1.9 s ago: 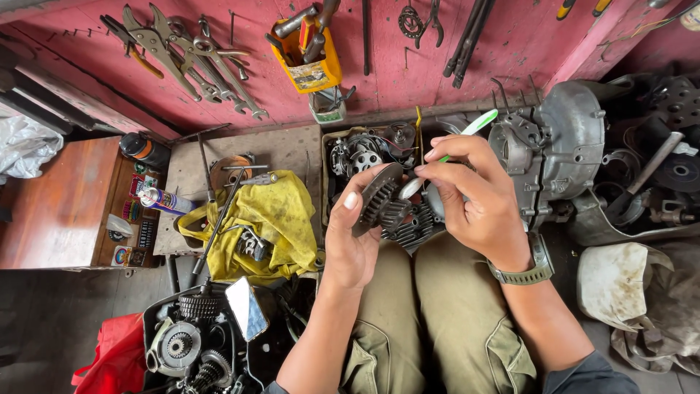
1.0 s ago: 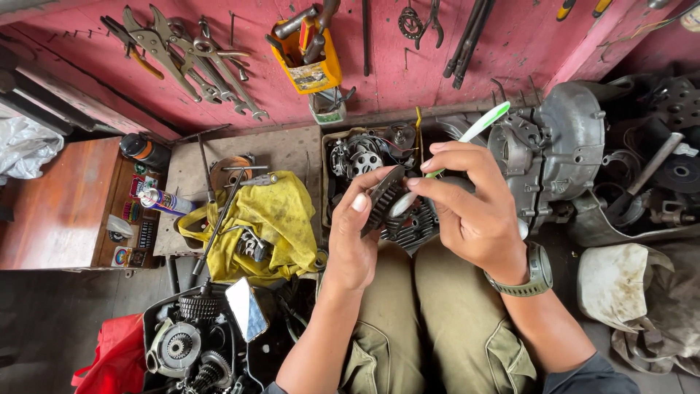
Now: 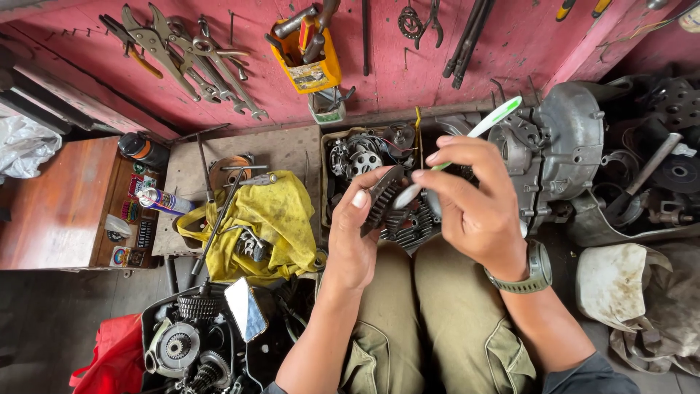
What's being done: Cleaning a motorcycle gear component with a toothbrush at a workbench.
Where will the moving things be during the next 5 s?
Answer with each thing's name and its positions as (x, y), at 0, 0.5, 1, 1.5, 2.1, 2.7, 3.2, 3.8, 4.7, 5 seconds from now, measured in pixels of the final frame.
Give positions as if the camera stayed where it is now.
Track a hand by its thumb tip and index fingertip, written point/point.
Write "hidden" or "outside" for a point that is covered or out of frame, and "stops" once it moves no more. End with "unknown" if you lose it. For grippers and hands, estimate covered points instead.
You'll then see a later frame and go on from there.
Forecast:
left hand: (362, 197)/(395, 173) (370, 194)/(398, 170) (361, 194)/(396, 170) (355, 188)/(392, 169) (369, 196)/(396, 155) (371, 199)/(400, 163) (373, 200)/(402, 165) stops
right hand: (434, 171)/(411, 177) (439, 169)/(420, 172) (460, 154)/(450, 152) (442, 162)/(428, 165) (440, 166)/(422, 171) (432, 172)/(416, 176) (445, 161)/(427, 166) (453, 155)/(440, 155) (432, 180)/(413, 186) (429, 187)/(408, 193)

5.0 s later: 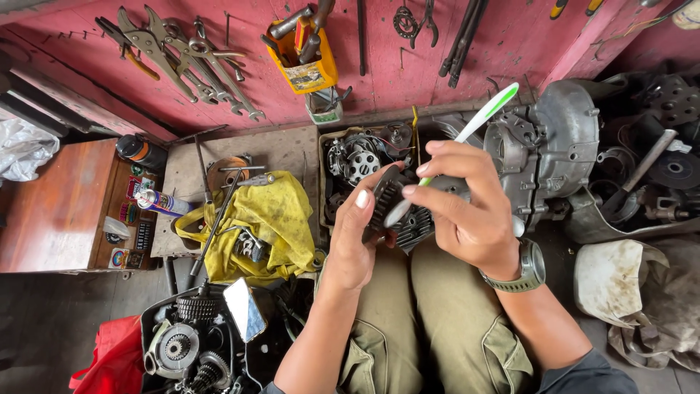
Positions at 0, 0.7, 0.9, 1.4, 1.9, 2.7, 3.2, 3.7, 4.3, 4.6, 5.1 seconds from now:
white and green toothbrush: (450, 153) (419, 188) (420, 189) (433, 185) (431, 184) (414, 177) (426, 164) (434, 157) (438, 155) stops
left hand: (366, 195)/(400, 165) (340, 182)/(385, 153) (343, 182)/(389, 160) (379, 191)/(390, 163) (353, 192)/(389, 155) (364, 207)/(385, 162) (370, 200)/(400, 158) (368, 208)/(402, 167) (366, 200)/(409, 163) (369, 202)/(411, 165) (360, 207)/(414, 175)
right hand: (423, 185)/(402, 191) (409, 207)/(398, 172) (403, 221)/(396, 180) (405, 210)/(412, 173) (405, 220)/(412, 154) (419, 172)/(407, 167) (418, 175)/(408, 176) (425, 169)/(415, 167) (425, 169)/(416, 168) (427, 168)/(419, 167) (428, 180)/(419, 172)

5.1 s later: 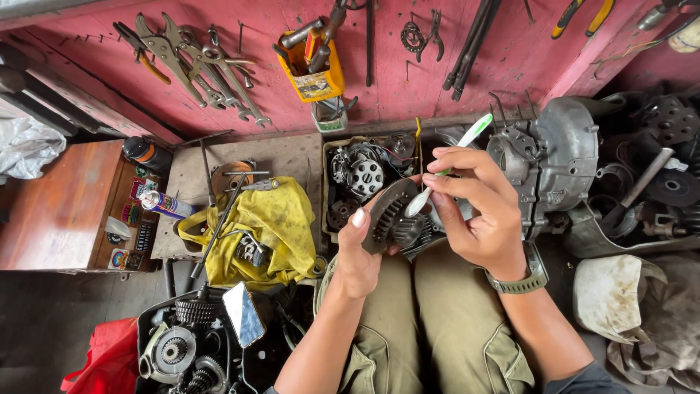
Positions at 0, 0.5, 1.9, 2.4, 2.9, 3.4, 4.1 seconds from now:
round metal stepped gear: (394, 218) (398, 213) (391, 215) (393, 217) (393, 211) (393, 212) (375, 198)
left hand: (367, 211)/(420, 182) (377, 212)/(418, 175) (372, 210)/(417, 183) (373, 212)/(410, 175) (373, 210)/(408, 176) (375, 207)/(407, 179) (337, 189)/(374, 158)
right hand: (433, 187)/(425, 179) (438, 180)/(430, 172) (436, 189)/(428, 180) (435, 191)/(427, 180) (434, 195)/(424, 183) (430, 199)/(422, 184) (446, 178)/(443, 168)

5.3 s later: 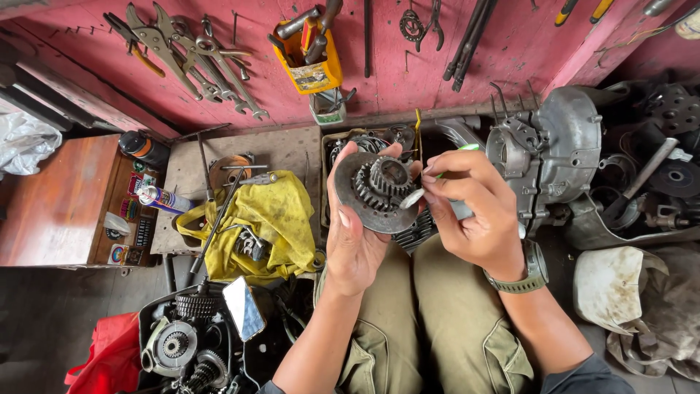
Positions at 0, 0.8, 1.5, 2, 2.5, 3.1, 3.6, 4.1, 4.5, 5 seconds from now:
round metal stepped gear: (377, 192) (377, 193) (377, 194) (376, 193) (375, 192) (377, 195) (364, 195) (396, 207) stops
white and green toothbrush: (440, 176) (442, 177) (444, 173) (443, 172) (441, 177) (442, 179) (461, 164) (458, 157) (448, 161) hidden
left hand: (342, 208)/(352, 144) (351, 219)/(346, 144) (349, 218)/(349, 142) (347, 216)/(347, 142) (346, 215)/(347, 143) (345, 221)/(348, 142) (350, 235)/(331, 146) (435, 255)/(342, 164) (441, 251)/(350, 185) (442, 250)/(348, 186)
right hand: (428, 186)/(425, 184) (429, 189)/(423, 183) (434, 183)/(430, 177) (432, 183)/(428, 177) (430, 187)/(424, 181) (430, 191)/(424, 185) (465, 163)/(456, 157) (439, 171)/(426, 170) (432, 180)/(418, 171) (425, 191)/(418, 182)

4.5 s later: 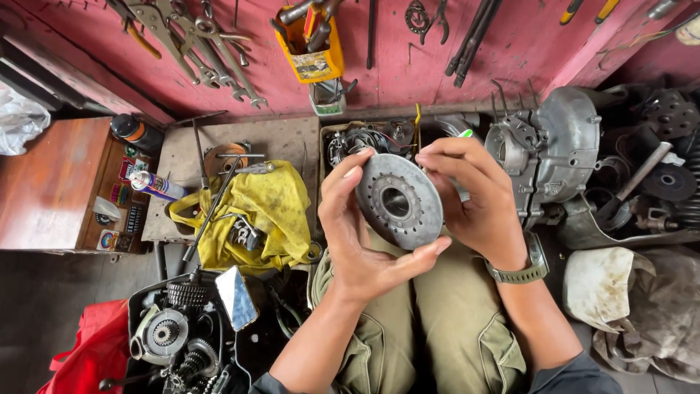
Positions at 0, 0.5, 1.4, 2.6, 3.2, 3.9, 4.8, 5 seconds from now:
round metal stepped gear: (397, 202) (396, 201) (397, 203) (399, 200) (398, 201) (381, 150) (394, 160) (396, 160)
white and green toothbrush: (453, 152) hidden hidden hidden hidden (434, 132) (449, 142) (459, 137)
left hand: (443, 243)/(355, 172) (444, 241)/(352, 174) (445, 240)/(358, 174) (443, 231)/(357, 164) (435, 236)/(361, 149) (410, 173)/(391, 71) (427, 212)/(393, 107) (434, 206)/(392, 113)
right hand: (435, 171)/(422, 161) (427, 183)/(421, 173) (419, 191)/(418, 177) (424, 194)/(415, 179) (431, 183)/(434, 187) (455, 115)/(445, 120) (450, 134)/(449, 132) (459, 134)/(462, 123)

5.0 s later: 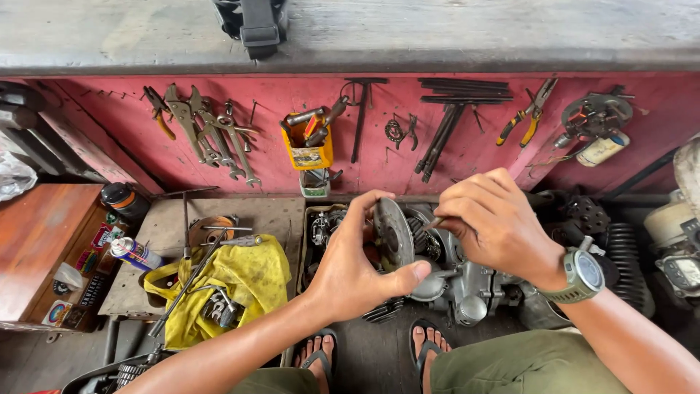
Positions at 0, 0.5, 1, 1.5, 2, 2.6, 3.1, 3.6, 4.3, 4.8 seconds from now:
round metal stepped gear: (395, 234) (408, 230) (410, 234) (410, 239) (403, 247) (408, 246) (419, 253) (427, 258) stops
white and green toothbrush: (439, 221) (453, 220) (448, 216) (445, 224) (442, 221) (444, 209) (449, 206) (455, 203) (455, 202) (445, 204)
left hand: (425, 269)/(391, 201) (440, 264)/(404, 188) (442, 271)/(405, 186) (442, 281)/(409, 191) (436, 289)/(401, 197) (438, 289)/(406, 194) (440, 296)/(418, 200) (446, 296)/(431, 212) (442, 298)/(438, 221) (441, 293)/(439, 220)
right hand: (439, 218)/(440, 212) (452, 219)/(454, 213) (441, 220)/(435, 211) (438, 230)/(432, 225) (439, 229)/(425, 223) (441, 222)/(432, 216) (438, 234)/(427, 229) (443, 227)/(440, 221) (439, 224)/(438, 224) (436, 239)/(430, 221)

